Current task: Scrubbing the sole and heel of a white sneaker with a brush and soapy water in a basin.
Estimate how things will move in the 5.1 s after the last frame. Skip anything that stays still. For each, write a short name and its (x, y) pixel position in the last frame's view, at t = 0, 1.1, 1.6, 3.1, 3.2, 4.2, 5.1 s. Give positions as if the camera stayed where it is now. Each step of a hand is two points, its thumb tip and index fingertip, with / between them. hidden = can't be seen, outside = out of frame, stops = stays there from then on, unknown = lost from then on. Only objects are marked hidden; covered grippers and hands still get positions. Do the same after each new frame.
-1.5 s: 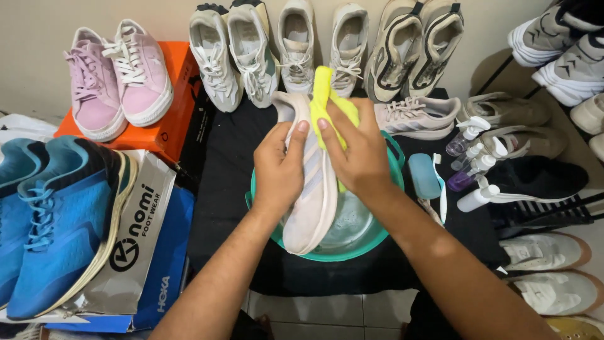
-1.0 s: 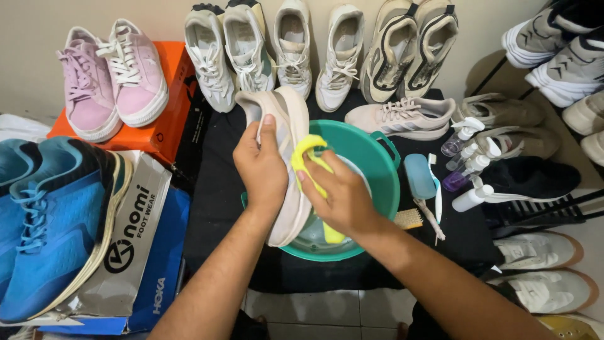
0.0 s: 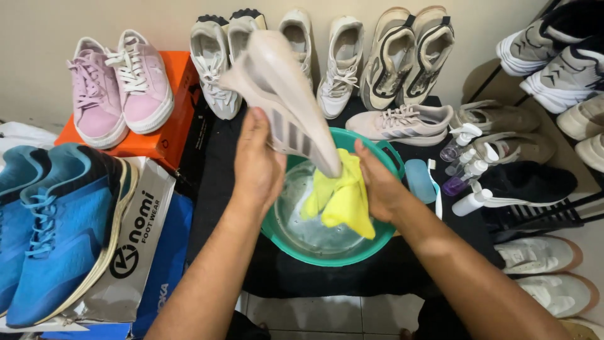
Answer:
white sneaker with grey stripes: (283, 104) (324, 148) (314, 132) (310, 138) (309, 139) (300, 139) (279, 144)
yellow cloth: (342, 194) (405, 151) (422, 160) (428, 142) (424, 145) (395, 146) (395, 146)
green plastic basin: (328, 198) (328, 198) (328, 198) (328, 198) (328, 198) (318, 197) (284, 196)
left hand: (257, 111)/(270, 94) (290, 177)/(282, 127) (288, 158)/(251, 117) (284, 169)/(259, 127) (284, 169)/(260, 127) (276, 172)/(250, 127) (249, 182)/(222, 131)
right hand: (358, 143)/(322, 161) (401, 129)/(398, 114) (408, 132)/(418, 135) (439, 129)/(450, 112) (429, 133)/(441, 115) (368, 189)/(367, 179) (358, 150)/(363, 162)

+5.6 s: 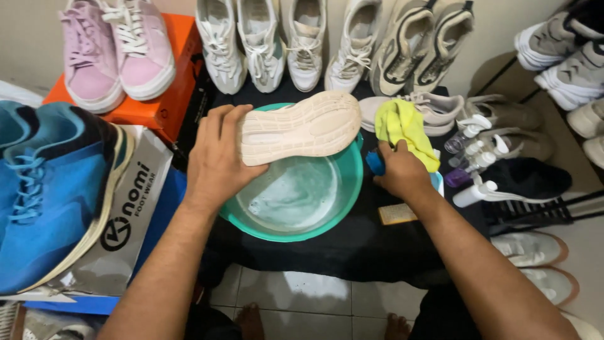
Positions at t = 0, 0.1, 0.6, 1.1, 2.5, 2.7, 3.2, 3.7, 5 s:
white sneaker with grey stripes: (298, 128) (299, 132) (319, 150) (315, 153) (284, 162) (285, 160) (286, 160) (281, 156) (279, 156)
wooden brush with blue bristles: (377, 163) (381, 162) (397, 178) (397, 178) (397, 178) (397, 178) (397, 178) (397, 178) (351, 150)
white and teal toothbrush: hidden hidden hidden hidden (448, 201) (446, 198) (446, 201) (447, 188) (447, 188)
left hand: (266, 161)/(248, 106) (265, 165)/(249, 107) (279, 177)/(272, 121) (272, 187)/(278, 123) (284, 194)/(278, 143) (282, 196)/(279, 139) (286, 188)/(279, 141) (288, 189)/(273, 139) (292, 188)/(273, 135)
right hand: (371, 181)/(381, 148) (376, 180)/(388, 152) (407, 146)/(395, 129) (373, 165)/(381, 132) (432, 183)/(441, 173) (436, 181)/(443, 170) (436, 194)/(448, 176) (415, 192)/(421, 181) (343, 152)/(347, 113)

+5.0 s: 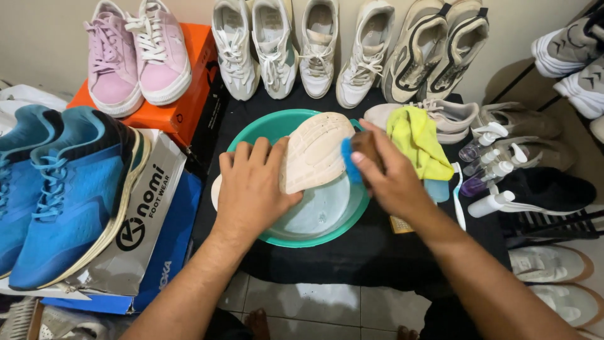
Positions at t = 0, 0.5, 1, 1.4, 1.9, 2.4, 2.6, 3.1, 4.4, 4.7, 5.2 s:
white sneaker with grey stripes: (288, 162) (286, 163) (288, 161) (288, 158) (283, 159) (260, 138) (260, 125) (253, 123) (234, 142) (277, 135) (269, 136)
wooden brush with blue bristles: (360, 157) (344, 169) (359, 148) (353, 151) (356, 152) (348, 151) (339, 143) (360, 143) (355, 141) (366, 135) (330, 154)
left hand: (300, 194)/(283, 141) (297, 197)/(288, 140) (299, 192)/(289, 138) (298, 191)/(290, 137) (295, 193)/(281, 136) (267, 165)/(264, 116) (259, 149)/(264, 106) (247, 159)/(250, 105) (232, 169)/(241, 126) (274, 171)/(281, 116) (277, 163)/(276, 111)
right hand: (351, 159)/(356, 120) (341, 181)/(343, 151) (348, 154)/(358, 128) (343, 159)/(355, 134) (346, 157)/(358, 129) (347, 160)/(353, 131) (338, 145)/(343, 125) (346, 145)/(368, 129) (344, 139)/(359, 149) (353, 139)/(374, 142) (319, 165)/(327, 137)

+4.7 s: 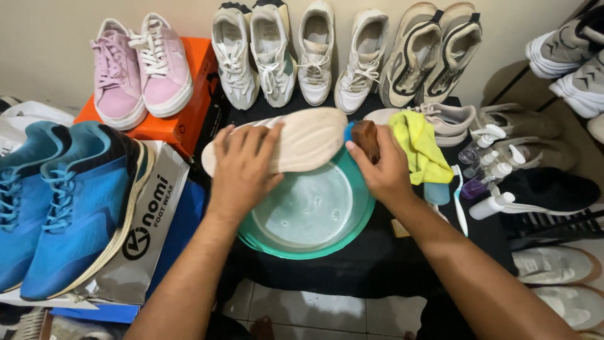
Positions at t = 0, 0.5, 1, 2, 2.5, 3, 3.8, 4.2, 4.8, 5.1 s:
white sneaker with grey stripes: (277, 143) (268, 145) (266, 151) (264, 150) (265, 147) (275, 159) stops
wooden brush with blue bristles: (363, 141) (328, 160) (312, 171) (327, 148) (326, 150) (339, 138) (330, 140) (338, 135) (321, 151) (339, 137)
left hand: (275, 178)/(280, 125) (277, 170)/(275, 120) (278, 178)/(273, 127) (283, 177)/(274, 127) (285, 169)/(271, 124) (287, 177)/(286, 139) (291, 181)/(286, 138) (291, 185)/(287, 138) (293, 180)/(287, 138) (292, 187)/(287, 137)
right hand: (351, 145)/(372, 147) (319, 171)/(325, 144) (306, 183)/(310, 153) (321, 158)/(332, 131) (322, 161)/(333, 134) (327, 146)/(340, 120) (323, 151)/(334, 123) (328, 144)/(342, 115) (312, 162)/(324, 134) (330, 142)/(346, 115)

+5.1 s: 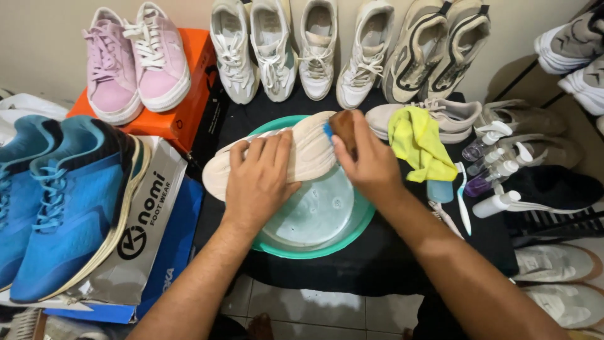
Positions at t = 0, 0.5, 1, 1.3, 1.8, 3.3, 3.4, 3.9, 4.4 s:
white sneaker with grey stripes: (277, 154) (276, 147) (278, 146) (277, 148) (278, 149) (266, 157) (267, 158) (267, 163) (262, 159)
wooden brush with blue bristles: (342, 132) (365, 129) (373, 121) (374, 121) (374, 121) (372, 134) (349, 151) (342, 122) (329, 165)
left hand: (292, 184)/(288, 133) (288, 180)/(280, 125) (289, 174)/(282, 112) (294, 173)/(310, 139) (294, 168)/(319, 141) (293, 184)/(306, 120) (292, 184)/(305, 121) (295, 194)/(312, 129) (290, 188)/(299, 120)
right hand: (333, 138)/(350, 110) (370, 121)/(367, 120) (351, 141)/(370, 117) (350, 139)/(370, 116) (351, 140)/(371, 116) (367, 140)/(383, 130) (338, 163)/(355, 145) (332, 131)/(350, 115) (321, 178)/(339, 167)

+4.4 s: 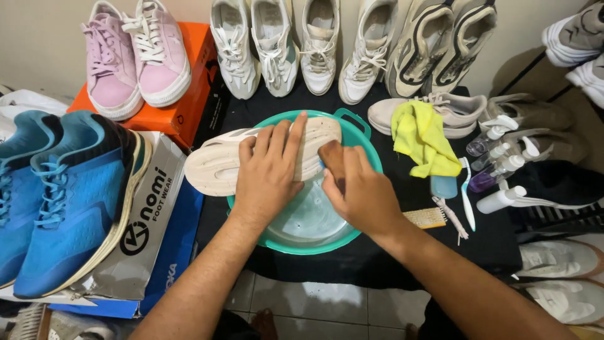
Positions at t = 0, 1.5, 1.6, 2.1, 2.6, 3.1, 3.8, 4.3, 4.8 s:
white sneaker with grey stripes: (264, 155) (255, 147) (256, 147) (254, 147) (256, 143) (256, 139) (306, 142) (282, 133) (277, 132)
wooden brush with blue bristles: (332, 161) (352, 144) (369, 132) (344, 156) (405, 178) stops
wooden brush with white bristles: (424, 218) (424, 218) (424, 218) (424, 218) (424, 218) (424, 218) (424, 218) (424, 218) (411, 217)
left hand: (292, 184)/(302, 115) (286, 178)/(284, 104) (287, 180)/(286, 105) (286, 178)/(282, 104) (286, 179)/(280, 105) (285, 178)/(282, 106) (277, 171)/(292, 119) (269, 171)/(266, 119) (262, 169)/(264, 116)
right hand: (324, 174)/(342, 163) (344, 156)/(356, 147) (360, 140)/(376, 131) (340, 174)/(338, 156) (402, 187)/(411, 180) (404, 177)/(410, 161) (368, 141)/(369, 114) (416, 222)/(406, 201) (419, 228)/(416, 210)

